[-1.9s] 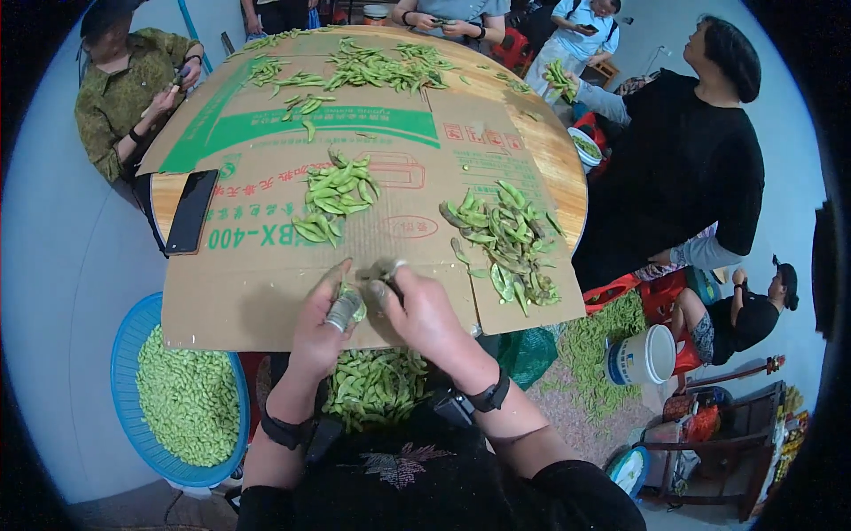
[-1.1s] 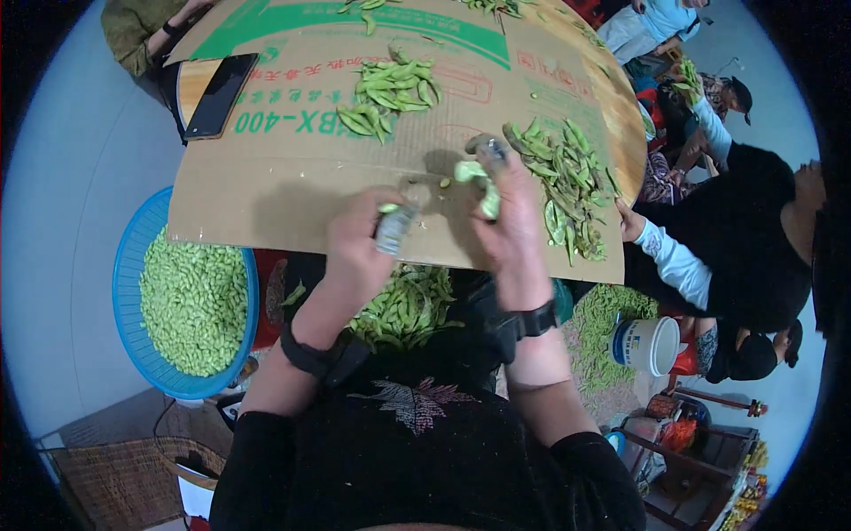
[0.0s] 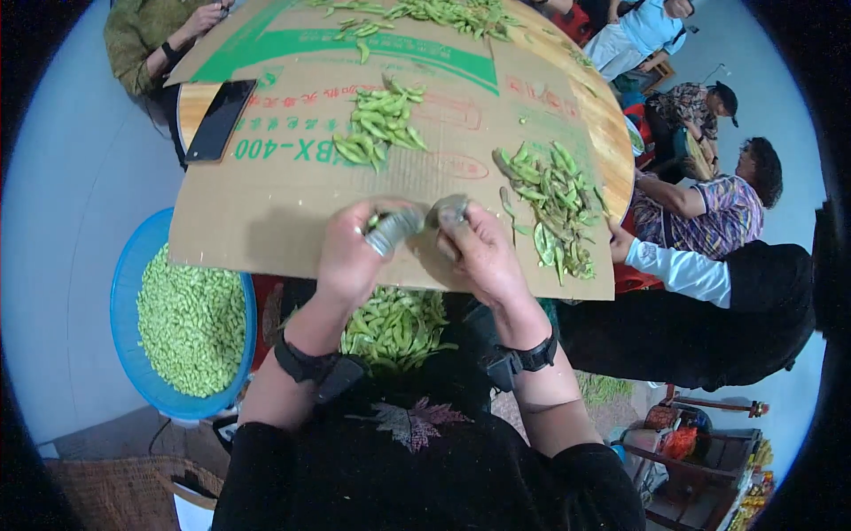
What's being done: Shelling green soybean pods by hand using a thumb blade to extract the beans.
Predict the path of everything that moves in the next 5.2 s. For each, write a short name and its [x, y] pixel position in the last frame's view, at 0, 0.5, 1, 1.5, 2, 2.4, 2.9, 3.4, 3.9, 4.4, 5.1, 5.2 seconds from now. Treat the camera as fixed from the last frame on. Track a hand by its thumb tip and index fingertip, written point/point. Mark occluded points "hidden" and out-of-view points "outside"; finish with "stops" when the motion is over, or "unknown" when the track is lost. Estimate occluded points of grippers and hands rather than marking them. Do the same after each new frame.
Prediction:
small black shelling blade: [449, 220] [437, 243] [450, 224] [461, 207] [425, 214] [450, 144] [467, 147] [447, 220] [435, 250] [442, 242] [452, 231] [454, 229]
handful of shelled soybeans: [374, 222] [376, 223] [391, 220] [383, 243] [353, 246] [328, 248] [357, 243] [384, 239] hidden hidden [403, 272] [401, 272]
green soybean pod: [423, 216] [405, 217] [403, 205] [406, 228] [416, 243] hidden hidden hidden hidden hidden hidden hidden
green soybean pod: hidden hidden hidden hidden hidden hidden [446, 142] [419, 225] [409, 232] [402, 224] [432, 260] [432, 257]
left hand: [402, 224]/[414, 202] [408, 217]/[416, 212] [422, 216]/[422, 207] [408, 249]/[405, 195] [401, 258]/[422, 226] [323, 203]/[339, 204] [390, 231]/[394, 212] [408, 235]/[416, 210] [395, 223]/[399, 210] [414, 241]/[410, 231] [434, 269]/[430, 210] [428, 274]/[440, 232]
right hand: [444, 216]/[436, 223] [437, 232]/[422, 250] [435, 226]/[423, 231] [438, 211]/[437, 196] [421, 221]/[412, 210] [435, 158]/[436, 148] [452, 159]/[448, 159] [435, 220]/[429, 227] [434, 235]/[424, 249] [426, 248]/[418, 255] [440, 241]/[437, 209] [439, 242]/[432, 215]

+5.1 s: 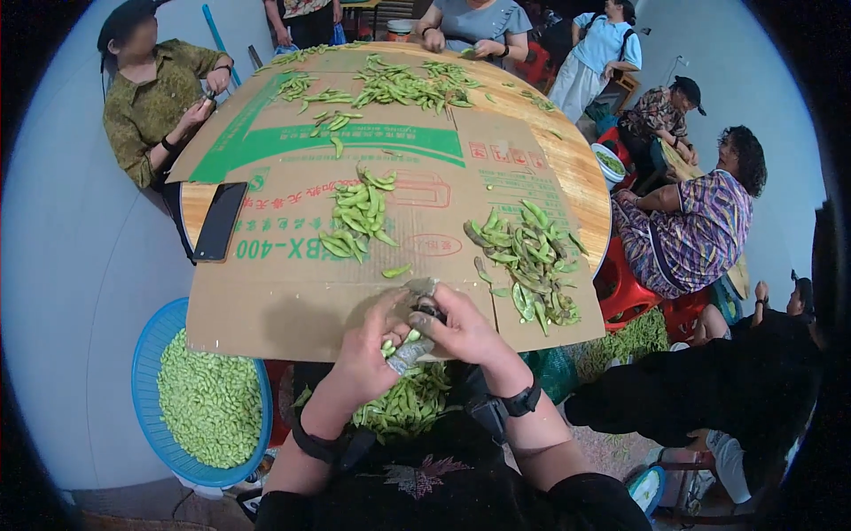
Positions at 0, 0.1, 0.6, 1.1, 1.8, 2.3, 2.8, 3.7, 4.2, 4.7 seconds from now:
small black shelling blade: [427, 308] [428, 306] [436, 283] [422, 293] [401, 308] [404, 337] [421, 311] [405, 299] [400, 325] [404, 240]
handful of shelled soybeans: [388, 349] [386, 350] [356, 348] [325, 346] [352, 322] [350, 325] [366, 320] [348, 320] [338, 320] [337, 314]
green soybean pod: [412, 336] [412, 333] [432, 313] [437, 334] hidden hidden hidden hidden hidden hidden
green soybean pod: [396, 271] [396, 271] [396, 271] [396, 271] [389, 299] [384, 322] [386, 298] [401, 285] [393, 356] hidden
left hand: [416, 343]/[404, 293] [411, 348]/[415, 311] [415, 339]/[419, 317] [316, 307]/[339, 308] [373, 321]/[374, 298] [375, 318]/[374, 307] [388, 321]/[383, 304] [384, 329]/[388, 311] [326, 291]/[340, 294] [360, 311]/[359, 283]
right hand: [417, 319]/[411, 291] [417, 320]/[407, 296] [429, 291]/[426, 278] [418, 296]/[405, 288] [398, 305]/[387, 308] [400, 324]/[388, 334] [404, 314]/[395, 314] [392, 304]/[387, 295] [389, 317]/[380, 314] [404, 248]/[412, 247]

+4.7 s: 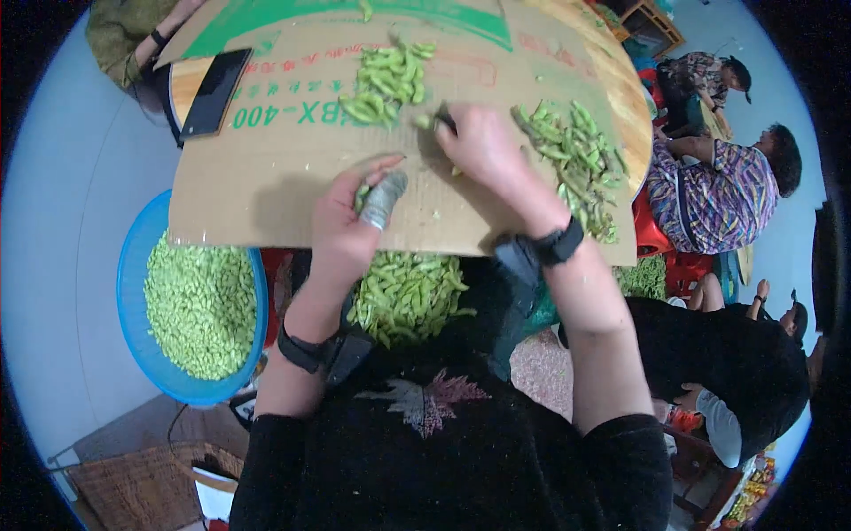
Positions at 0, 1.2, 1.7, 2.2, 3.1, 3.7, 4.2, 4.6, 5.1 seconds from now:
small black shelling blade: [444, 121] [439, 204] [451, 192] [463, 180] [400, 85] [450, 163] hidden hidden hidden
handful of shelled soybeans: [360, 198] hidden [397, 202] [402, 212] hidden hidden hidden hidden hidden
green soybean pod: [423, 122] [429, 205] [428, 203] [427, 201] hidden hidden hidden hidden hidden
green soybean pod: hidden hidden hidden hidden hidden [401, 182] [373, 197] [351, 209] [400, 179]
left hand: [389, 195]/[392, 162] [408, 193]/[408, 194] [420, 219]/[413, 180] [423, 208]/[415, 165] [349, 189]/[357, 159] [402, 186]/[407, 161] [380, 174]/[382, 166] [333, 180]/[352, 174] [393, 184]/[395, 164]
right hand: [444, 130]/[451, 130] [438, 209]/[422, 222] [442, 203]/[426, 200] [440, 182]/[442, 175] [399, 103]/[405, 94] [430, 170]/[433, 179] [419, 188]/[410, 207] [392, 208]/[390, 220] [429, 194]/[421, 205]

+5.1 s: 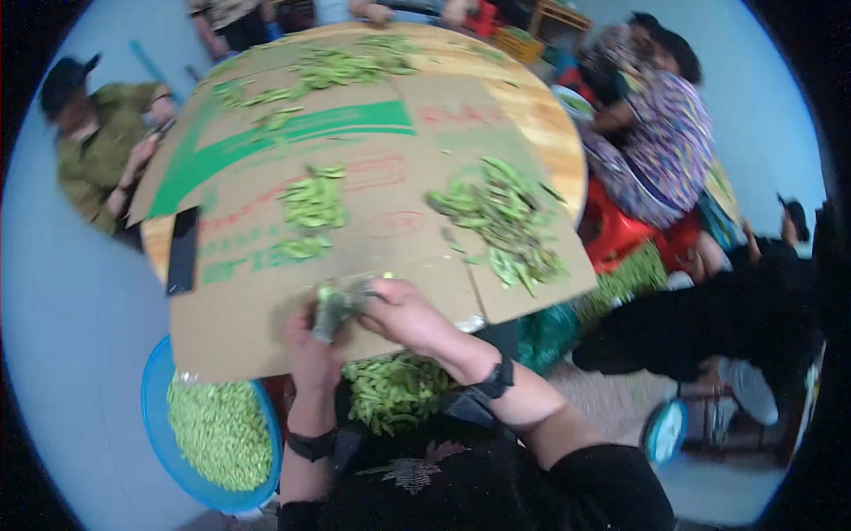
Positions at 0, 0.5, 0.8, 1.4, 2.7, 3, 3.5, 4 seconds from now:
small black shelling blade: hidden [367, 298] [358, 299] [375, 271] [371, 308] [368, 313] hidden hidden
handful of shelled soybeans: hidden [342, 340] [325, 335] [295, 323] hidden [314, 312] [323, 336] [329, 312]
green soybean pod: [332, 297] [358, 324] [376, 341] [382, 311] hidden hidden hidden hidden
green soybean pod: hidden hidden hidden hidden [339, 294] [337, 299] [344, 317] [343, 281]
left hand: [329, 304]/[326, 286] [363, 334]/[339, 285] [354, 345]/[357, 320] [309, 330]/[305, 306] [320, 292]/[319, 287] [335, 301]/[331, 287] [325, 316]/[329, 293] [329, 290]/[331, 265]
right hand: [360, 302]/[358, 313] [353, 312]/[343, 301] [356, 310]/[350, 304] [368, 289]/[359, 286] [364, 295]/[350, 310] [363, 303]/[358, 321] [361, 316]/[349, 322] [356, 274]/[354, 284]

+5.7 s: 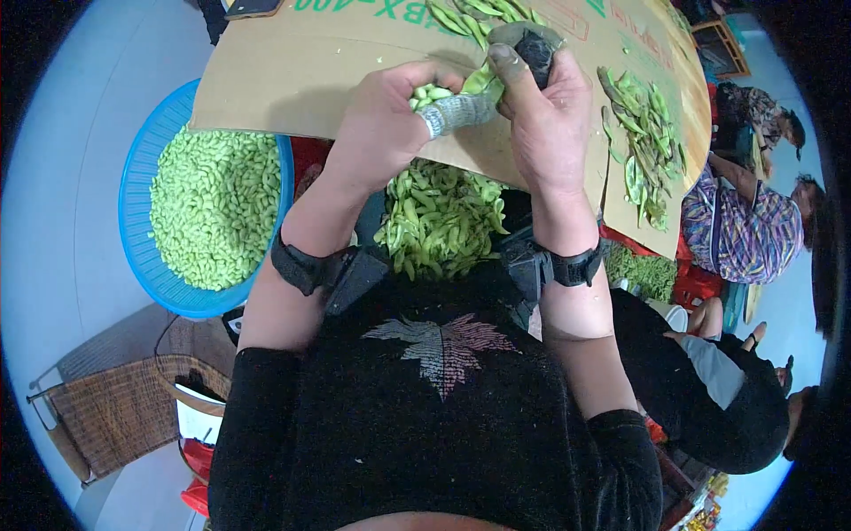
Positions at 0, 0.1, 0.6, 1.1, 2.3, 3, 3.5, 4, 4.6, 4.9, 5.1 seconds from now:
small black shelling blade: [533, 54] [528, 49] [458, 7] [508, 89] hidden [503, 35] [525, 136] [513, 158] [510, 92] [507, 66] [506, 51]
handful of shelled soybeans: [428, 97] [411, 96] [173, 164] hidden hidden hidden hidden hidden hidden hidden hidden
green soybean pod: hidden hidden hidden [484, 95] [491, 112] hidden hidden hidden hidden hidden hidden
green soybean pod: hidden hidden hidden hidden hidden hidden [505, 112] [500, 143] [480, 167] [472, 179] hidden
green soybean pod: hidden hidden hidden hidden hidden hidden [483, 53] [483, 53] [483, 53] [488, 41] [491, 34]
left hand: [466, 126]/[468, 89] [447, 115]/[458, 89] [179, 152]/[175, 132] [459, 86]/[464, 61] [492, 116]/[496, 98] [465, 158]/[501, 142] [478, 92]/[492, 84] [486, 137]/[480, 122] [439, 123]/[455, 97] [443, 169]/[480, 147] [443, 138]/[462, 114]
right hand: [504, 51]/[502, 38] [501, 48]/[496, 39] [469, 3]/outside [494, 94]/[507, 75] [516, 122]/[504, 132] [499, 41]/[511, 35] [529, 117]/[508, 135] [516, 138]/[499, 147] [487, 112]/[476, 122] [483, 61]/[496, 54] [494, 58]/[499, 48]

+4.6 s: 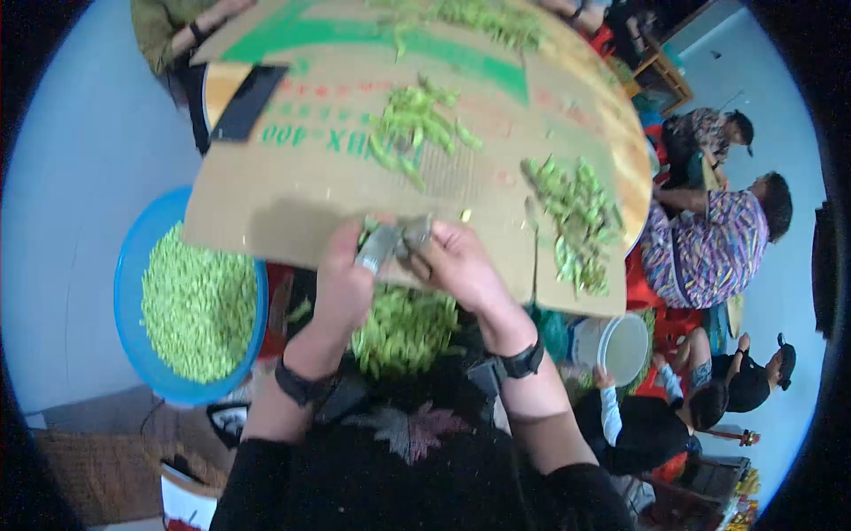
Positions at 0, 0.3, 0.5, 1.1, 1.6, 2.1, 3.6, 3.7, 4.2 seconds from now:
small black shelling blade: [441, 207] [439, 182] [439, 167] hidden hidden hidden [454, 264] stops
green soybean pod: [412, 174] [418, 163] [422, 156] [414, 235] [423, 262] [386, 200] hidden hidden hidden
green soybean pod: [380, 153] [380, 153] [380, 153] [380, 153] [380, 153] [380, 153] [406, 214] [404, 215] [416, 225]
handful of shelled soybeans: [366, 234] hidden hidden hidden hidden [362, 219] [383, 235] [383, 231] [390, 232]
left hand: [384, 242]/[395, 219] [389, 282]/[418, 260] [387, 256]/[401, 234] [392, 232]/[400, 219] [411, 255]/[412, 240] [386, 230]/[389, 201] [414, 253]/[418, 220] [415, 254]/[420, 217] [414, 241]/[424, 232]
right hand: [423, 228]/[416, 237] [422, 178]/[433, 169] [429, 177]/[434, 165] [429, 245]/[418, 246] [440, 250]/[429, 258] [416, 211]/[410, 226] [459, 247]/[440, 262] [456, 247]/[437, 260] [452, 245]/[435, 260]

